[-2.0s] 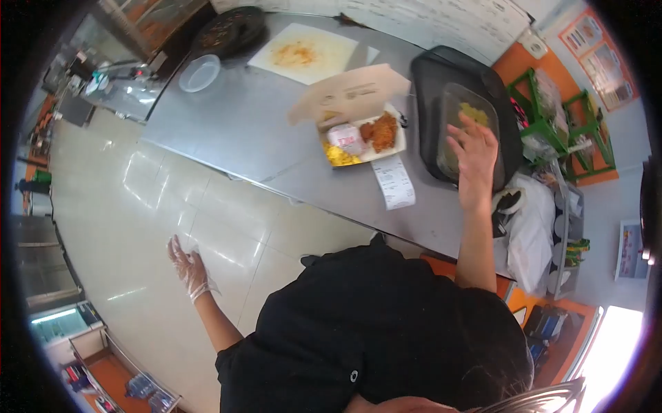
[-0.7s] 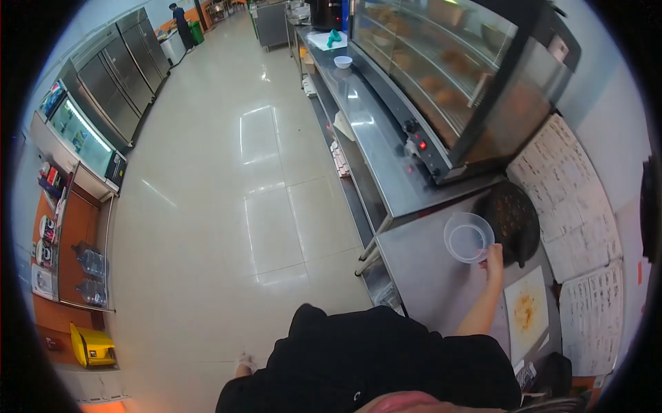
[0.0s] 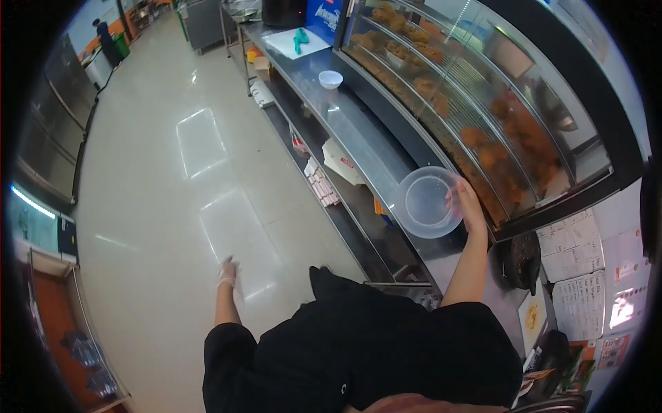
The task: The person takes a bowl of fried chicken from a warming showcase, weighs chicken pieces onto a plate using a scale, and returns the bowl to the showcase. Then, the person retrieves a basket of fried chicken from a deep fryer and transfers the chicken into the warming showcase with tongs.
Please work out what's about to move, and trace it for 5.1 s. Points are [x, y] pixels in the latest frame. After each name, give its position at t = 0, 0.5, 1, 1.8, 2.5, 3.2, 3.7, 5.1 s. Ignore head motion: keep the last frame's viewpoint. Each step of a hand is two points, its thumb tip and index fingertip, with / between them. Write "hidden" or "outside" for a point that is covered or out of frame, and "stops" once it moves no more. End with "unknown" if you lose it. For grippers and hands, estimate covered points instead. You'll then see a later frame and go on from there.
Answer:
clear round plastic container: [429, 202] [358, 97] [351, 39] [387, 86] [370, 93] [452, 100] [484, 115] outside
steel bowl of fried chicken: [401, 57] [401, 57] [403, 57] [405, 58] [317, 36] [317, 42] [311, 40] [318, 29]
sliding glass showcase door: [416, 77] [416, 77] [429, 65] [507, 121] [494, 116] [532, 130] hidden hidden
left hand: [235, 258]/[232, 252] [245, 197]/[247, 197] [256, 99]/[262, 107] [391, 42]/[392, 47] [292, 34]/[292, 36] [298, 44]/[295, 46] [294, 46]/[287, 48] [276, 17]/[279, 25]
right hand: [458, 177]/[449, 173] [361, 63]/[364, 52] [353, 14]/[353, 5] [398, 62]/[423, 46] [383, 64]/[414, 53] [463, 73]/[481, 73] [502, 87]/[514, 90] outside

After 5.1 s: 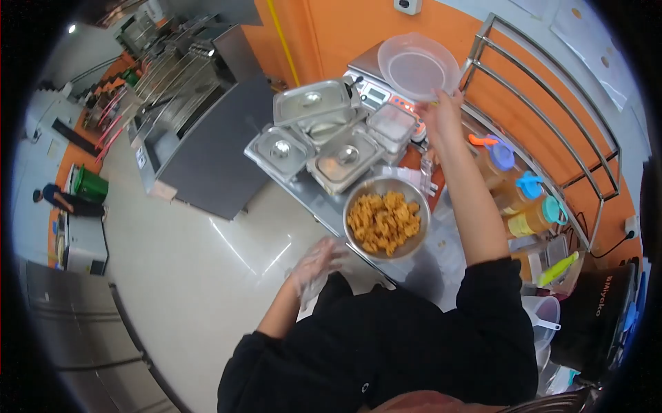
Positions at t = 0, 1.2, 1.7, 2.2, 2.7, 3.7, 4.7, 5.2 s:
clear round plastic container: [418, 67] [403, 55] stops
small fried chicken pieces: hidden hidden hidden [376, 197] [369, 195] [371, 140] [405, 62] [405, 62]
left hand: [332, 237]/[337, 233] [178, 109]/[184, 107] [370, 181]/[388, 175] [371, 209]/[390, 198] [381, 195]/[382, 194] [395, 155]/[391, 144] [428, 30]/[421, 28] [396, 205]/[411, 191]
right hand: [436, 77]/[447, 75] [476, 288]/[486, 279] [482, 299]/[489, 292] [488, 268]/[492, 260] [479, 299]/[483, 292] stops

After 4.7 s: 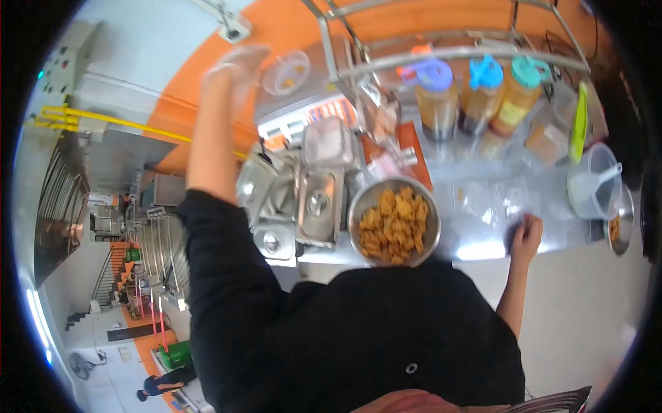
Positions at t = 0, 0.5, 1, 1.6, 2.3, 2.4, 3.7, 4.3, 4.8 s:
handful of fried chicken pieces: hidden [386, 208] [379, 201] [374, 196] [382, 203] [383, 203] [374, 209] [383, 199] [392, 190]
left hand: [268, 55]/[266, 54] [390, 216]/[393, 193] [381, 211]/[384, 189] [379, 195]/[388, 177] [382, 193]/[392, 184] [382, 192]/[395, 184] [385, 217]/[386, 197] [424, 211]/[422, 196] [398, 184]/[400, 174]

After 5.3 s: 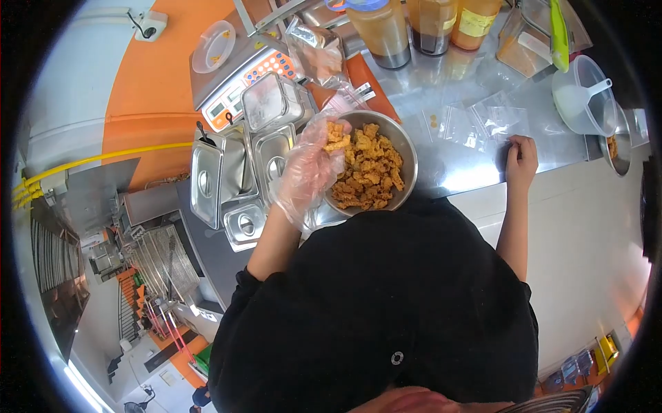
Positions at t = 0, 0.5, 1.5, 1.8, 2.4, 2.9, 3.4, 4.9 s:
handful of fried chicken pieces: [335, 137] [183, 47] [219, 47] [219, 47] [219, 47] [219, 47] [219, 47] hidden
handful of fried chicken pieces: hidden hidden hidden hidden [338, 148] [337, 172] [336, 189] [182, 57]
left hand: [323, 127]/[336, 115] [175, 38]/[178, 38] [385, 184]/[394, 168] [374, 193]/[382, 177] [352, 156]/[353, 146] [361, 192]/[369, 184] [344, 195]/[336, 177] [174, 61]/[169, 53]

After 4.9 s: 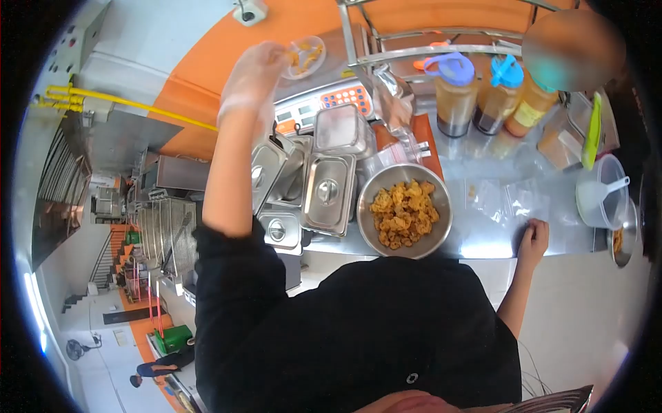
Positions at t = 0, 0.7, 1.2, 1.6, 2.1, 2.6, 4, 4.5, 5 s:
handful of fried chicken pieces: hidden hidden hidden [398, 216] [385, 222] hidden [371, 200] [393, 216] [276, 60]
left hand: [286, 58]/[282, 48] [278, 25]/[265, 28] [386, 221]/[386, 201] [393, 226]/[393, 214] [383, 224]/[382, 214] [396, 224]/[392, 213] [387, 196]/[386, 194] [393, 221]/[384, 211] [278, 75]/[268, 63]

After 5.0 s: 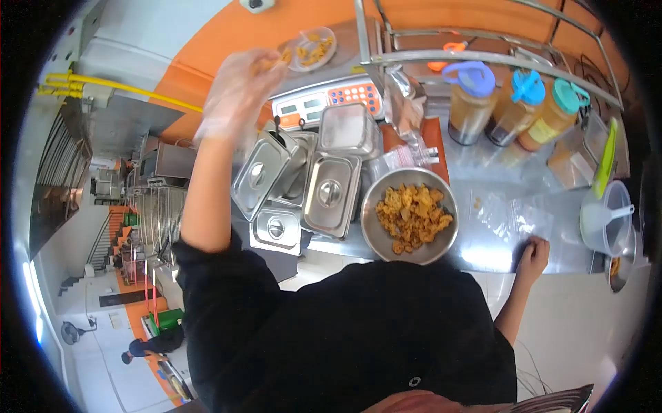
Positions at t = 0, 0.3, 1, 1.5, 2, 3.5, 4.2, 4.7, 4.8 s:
handful of fried chicken pieces: [281, 57] [306, 45] [307, 48] hidden hidden hidden hidden hidden hidden
left hand: [284, 71]/[273, 57] [299, 41]/[285, 39] [259, 4]/[253, 4] [370, 224]/[375, 209] [389, 225]/[391, 218] [190, 56]/[177, 50] [142, 196]/[136, 185] [154, 217]/[153, 214] [160, 215]/[159, 211]
right hand: [534, 242]/[532, 238] [534, 242]/[532, 237] [533, 245]/[532, 238] [533, 243]/[532, 237] [533, 242]/[532, 236] [533, 244]/[531, 236] [522, 206]/[520, 202] [317, 87]/[313, 72] [306, 70]/[307, 55]

